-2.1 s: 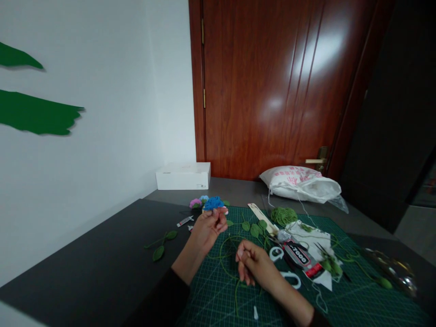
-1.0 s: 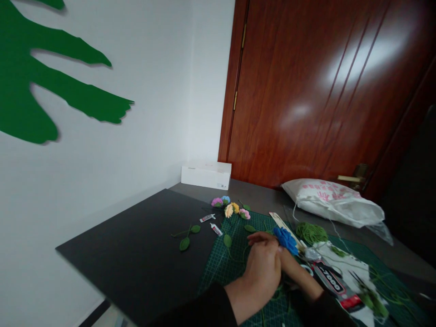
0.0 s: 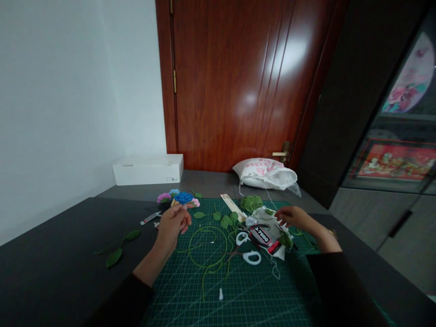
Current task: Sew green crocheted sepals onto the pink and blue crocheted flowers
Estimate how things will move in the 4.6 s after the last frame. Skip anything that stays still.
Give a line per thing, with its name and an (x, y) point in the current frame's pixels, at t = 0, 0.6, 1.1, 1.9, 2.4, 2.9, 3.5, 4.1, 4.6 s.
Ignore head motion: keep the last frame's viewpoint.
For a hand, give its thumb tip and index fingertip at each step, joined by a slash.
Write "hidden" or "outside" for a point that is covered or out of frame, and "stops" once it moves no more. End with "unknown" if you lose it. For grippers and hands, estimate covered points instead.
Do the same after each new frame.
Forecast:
blue crocheted rose on a wire stem: (184, 197) (194, 201) (192, 202) (202, 204) (213, 209) (225, 219) (273, 197) (271, 198) (280, 203)
green crocheted sepal with yarn tail: (270, 212) (270, 212) (269, 200) (216, 221) (211, 225) (227, 245) (218, 231) (217, 226) (214, 221)
left hand: (191, 206)/(193, 207) (200, 210)/(202, 211) (201, 209)/(203, 211) (214, 222)/(206, 226) (219, 232)/(214, 233) (229, 251)/(226, 248) (217, 236)/(215, 235) (207, 229)/(216, 222) (210, 222)/(210, 220)
right hand: (276, 216)/(275, 217) (285, 228)/(283, 226) (265, 200)/(265, 196) (216, 228)/(220, 234) (215, 243)/(211, 257) (219, 227)/(222, 231) (261, 201)/(258, 207) (258, 203)/(253, 214) (260, 206)/(255, 210)

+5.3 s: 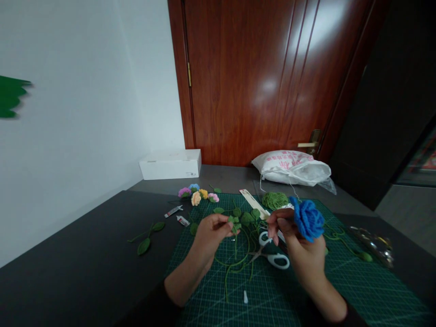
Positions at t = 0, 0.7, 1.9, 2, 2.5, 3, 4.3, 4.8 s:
blue crocheted rose on a wire stem: (308, 219) (317, 202) (350, 221) (349, 222) (341, 230) (338, 221) (345, 234) (312, 301)
left hand: (237, 223)/(234, 224) (239, 230)/(237, 225) (239, 229)/(237, 224) (239, 229)/(237, 224) (240, 226)/(237, 220) (240, 227)/(240, 224) (241, 228)/(237, 216) (233, 222)/(229, 219)
right hand: (277, 217)/(272, 219) (294, 204)/(291, 210) (297, 218)/(298, 222) (296, 218)/(297, 223) (285, 225)/(287, 226) (288, 217)/(288, 221) (286, 226)/(289, 226) (249, 247)/(246, 251)

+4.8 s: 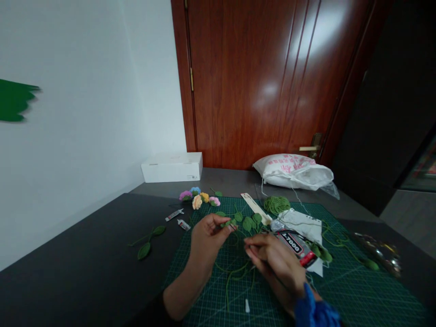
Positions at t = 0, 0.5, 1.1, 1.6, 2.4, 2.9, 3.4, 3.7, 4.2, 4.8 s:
blue crocheted rose on a wire stem: (316, 312) (335, 288) (348, 242) (363, 261) (295, 214) (278, 213) (345, 224) (352, 247) (353, 251) (340, 293)
green crocheted sepal with yarn tail: (231, 224) (233, 227) (240, 233) (241, 230) (246, 238) (243, 243) (237, 230) (238, 230) (238, 230) (238, 226)
left hand: (235, 227)/(230, 224) (240, 228)/(236, 227) (239, 234)/(241, 231) (237, 233)/(237, 232) (243, 238)/(244, 237) (246, 246)/(244, 240) (239, 233)/(237, 224) stops
right hand: (251, 254)/(248, 257) (258, 238)/(261, 251) (274, 224)/(274, 237) (277, 232)/(276, 244) (255, 229)/(252, 231) (244, 238)/(247, 245) (280, 220)/(277, 227) (276, 229)/(269, 238) (277, 229)/(269, 240) (259, 245)/(257, 249)

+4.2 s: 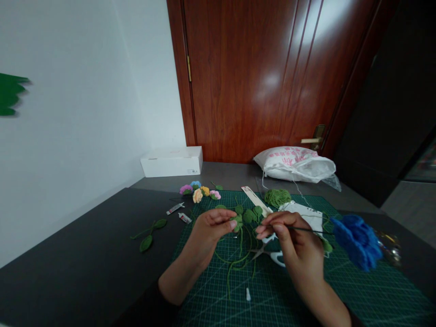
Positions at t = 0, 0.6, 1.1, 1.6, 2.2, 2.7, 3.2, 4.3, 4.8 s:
blue crocheted rose on a wire stem: (357, 242) (342, 283) (330, 295) (320, 308) (316, 307) (305, 311) (305, 319) (276, 234) (267, 228)
green crocheted sepal with yarn tail: (238, 223) (237, 219) (235, 217) (235, 217) (236, 218) (236, 217) (236, 222) (248, 230) (249, 232)
left hand: (239, 224)/(237, 216) (239, 224)/(236, 217) (237, 222)/(233, 217) (237, 222)/(232, 219) (235, 222)/(232, 221) (234, 221)/(231, 220) (233, 223)/(232, 224) (243, 265)/(252, 265) (244, 249)/(251, 253)
right hand: (278, 221)/(269, 231) (259, 237)/(257, 241) (251, 233)/(251, 242) (246, 237)/(246, 246) (244, 236)/(245, 246) (245, 238)/(237, 243) (243, 236)/(241, 244) (253, 228)/(250, 226) (250, 230)/(253, 226)

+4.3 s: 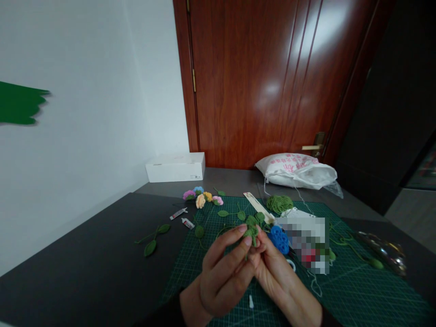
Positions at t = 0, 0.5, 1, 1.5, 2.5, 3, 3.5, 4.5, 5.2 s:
blue crocheted rose on a wire stem: (279, 239) (270, 233) (269, 233) (269, 228) (271, 218) (280, 215) (282, 224) (273, 228) (284, 229)
green crocheted sepal with yarn tail: (251, 234) (253, 236) (251, 233) (250, 235) (257, 248) (255, 248) (254, 242) (259, 245) (258, 241)
left hand: (247, 267)/(256, 267) (248, 252)/(255, 255) (246, 237)/(249, 236) (254, 243)/(250, 241) (256, 249)/(257, 247) (254, 243)/(260, 244) (251, 237)/(255, 237) (257, 247)/(259, 242) (255, 243)/(256, 239)

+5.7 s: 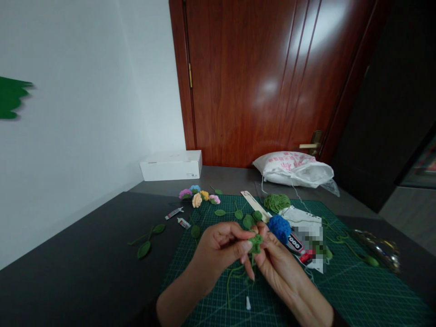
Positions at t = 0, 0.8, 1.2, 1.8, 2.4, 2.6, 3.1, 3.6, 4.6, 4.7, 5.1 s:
blue crocheted rose on a wire stem: (279, 228) (271, 231) (335, 240) (275, 232) (298, 223) (284, 230) (279, 229) (271, 230) (273, 231) (270, 234) (270, 235)
green crocheted sepal with yarn tail: (255, 243) (257, 246) (249, 237) (256, 245) (251, 246) (253, 245) (253, 246) (256, 247) stops
left hand: (253, 247)/(255, 242) (254, 249)/(252, 246) (248, 241)/(247, 237) (253, 247)/(255, 243) (250, 242)/(250, 240) (251, 242)/(252, 239) (251, 243)/(252, 241) (254, 244)/(257, 242) (254, 246)/(255, 245) stops
right hand: (257, 236)/(264, 233) (252, 241)/(257, 233) (264, 230)/(271, 236) (252, 239)/(257, 233) (260, 229)/(263, 233) (256, 235)/(261, 233) (257, 236)/(262, 233) (256, 233)/(257, 234) (254, 239)/(257, 234) stops

